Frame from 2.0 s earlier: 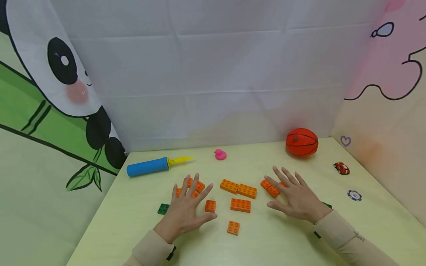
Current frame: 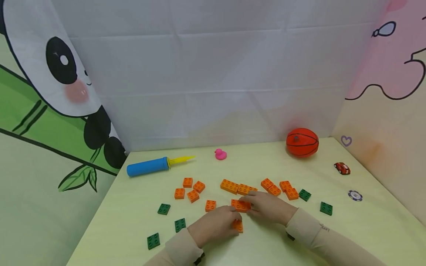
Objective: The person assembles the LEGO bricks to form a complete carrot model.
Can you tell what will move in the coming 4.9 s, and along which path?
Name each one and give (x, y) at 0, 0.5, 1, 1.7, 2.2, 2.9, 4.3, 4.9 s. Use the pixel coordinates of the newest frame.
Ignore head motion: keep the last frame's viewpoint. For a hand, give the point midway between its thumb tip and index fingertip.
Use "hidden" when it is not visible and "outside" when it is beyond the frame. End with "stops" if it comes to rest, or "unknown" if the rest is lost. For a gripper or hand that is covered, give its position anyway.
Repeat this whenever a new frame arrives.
orange 2x4 brick: (240, 205) (242, 207) (237, 219) (238, 222) (238, 222) (241, 220) stops
yellow-orange 2x4 brick: (247, 190) (247, 190) (247, 190) (247, 190) (247, 190) (247, 190) (247, 192) (257, 212)
left hand: (234, 229) (234, 219) (229, 219) (231, 222) (230, 224) (233, 222) stops
right hand: (236, 206) (237, 208) (234, 219) (236, 222) (235, 222) (238, 220) (241, 191) (247, 213)

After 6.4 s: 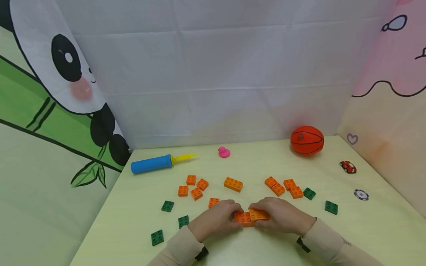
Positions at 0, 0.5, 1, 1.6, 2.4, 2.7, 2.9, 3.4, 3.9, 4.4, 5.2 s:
yellow-orange 2x4 brick: (233, 184) (233, 184) (233, 184) (233, 184) (233, 184) (233, 184) (233, 184) (233, 184) (238, 186) (234, 189) (234, 211)
left hand: (237, 221) (237, 220) (237, 219) (237, 219) (237, 219) (238, 220) (238, 220) (236, 211) (233, 186) (230, 190) (233, 210)

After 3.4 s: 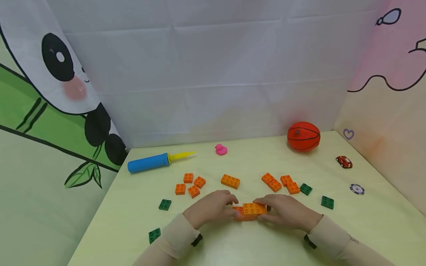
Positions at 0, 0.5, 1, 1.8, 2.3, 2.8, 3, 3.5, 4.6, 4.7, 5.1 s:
yellow-orange 2x4 brick: (230, 181) (235, 183) (232, 187) (231, 209) (231, 210) stops
orange 2x2 brick: (293, 188) (293, 188) (293, 188) (293, 188) (293, 188) (293, 188) (293, 188) (293, 188) (293, 190) (293, 190) (276, 194)
left hand: (234, 208) (230, 184) (228, 188) (230, 208) (231, 211) stops
right hand: (249, 210) (248, 207) (246, 207) (245, 208) (246, 208) (247, 208) (249, 208) (255, 200) (277, 191) (277, 190) (264, 196)

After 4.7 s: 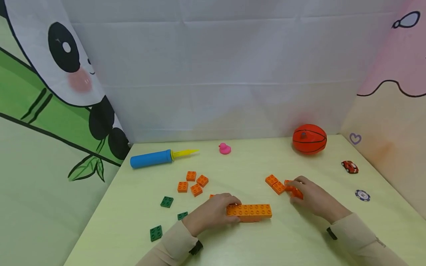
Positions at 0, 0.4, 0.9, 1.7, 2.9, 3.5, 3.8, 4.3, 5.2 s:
orange 2x2 brick: (297, 193) (281, 197) (268, 207) stops
orange 2x2 brick: (288, 185) (288, 185) (288, 185) (288, 185) (288, 185) (289, 186) (289, 185) (288, 183) (256, 206)
right hand: (281, 192) (268, 198) (254, 206) (253, 207) (270, 181) (273, 185) (276, 186) (276, 183) (246, 206)

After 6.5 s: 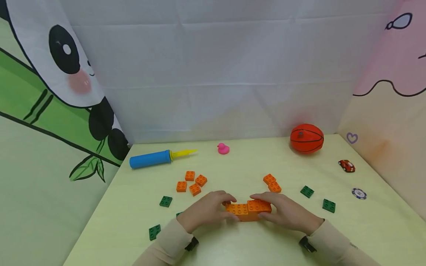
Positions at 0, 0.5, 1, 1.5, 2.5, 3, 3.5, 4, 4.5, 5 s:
yellow-orange 2x4 brick: (238, 210) (238, 208) (237, 207) (235, 206) (231, 204) (232, 207) (233, 207) (233, 207) (237, 210) (238, 210)
orange 2x2 brick: (212, 198) (212, 199) (226, 195) (241, 202) stops
orange 2x2 brick: (195, 189) (195, 189) (195, 189) (195, 189) (195, 189) (195, 189) (199, 189) (215, 192) (232, 201) (233, 201)
left hand: (230, 207) (209, 199) (222, 195) (236, 200) (235, 198) (194, 185) (193, 189) (212, 190) (228, 199) (231, 199)

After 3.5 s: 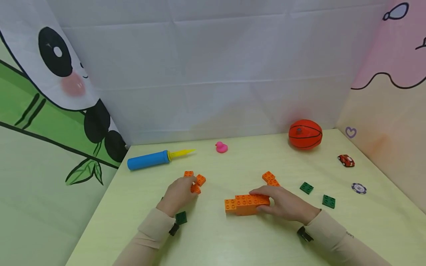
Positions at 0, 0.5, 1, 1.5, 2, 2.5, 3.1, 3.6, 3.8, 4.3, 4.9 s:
orange 2x2 brick: (196, 189) (212, 192) (230, 200) stops
orange 2x2 brick: (274, 183) (274, 183) (274, 183) (274, 183) (274, 183) (274, 183) (274, 184) (276, 183) (276, 181) (261, 192) (259, 196)
left hand: (192, 189) (210, 190) (227, 199) (229, 198) stops
right hand: (247, 201) (247, 201) (246, 201) (246, 200) (246, 201) (253, 186) (265, 182) (269, 182) (267, 180) (253, 191) (251, 195)

